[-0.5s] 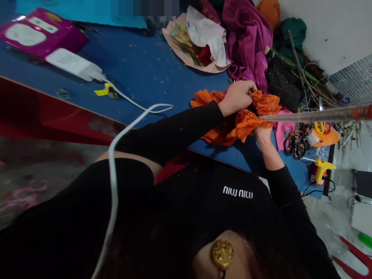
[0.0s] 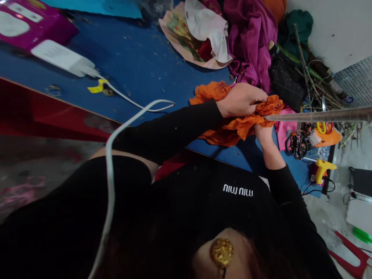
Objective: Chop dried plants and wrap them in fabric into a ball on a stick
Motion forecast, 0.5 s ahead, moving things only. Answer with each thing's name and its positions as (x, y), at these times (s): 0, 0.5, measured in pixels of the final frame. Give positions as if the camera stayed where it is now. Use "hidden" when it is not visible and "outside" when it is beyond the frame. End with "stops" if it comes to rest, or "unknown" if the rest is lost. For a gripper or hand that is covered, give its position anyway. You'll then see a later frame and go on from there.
orange patterned fabric: (238, 122) (246, 128)

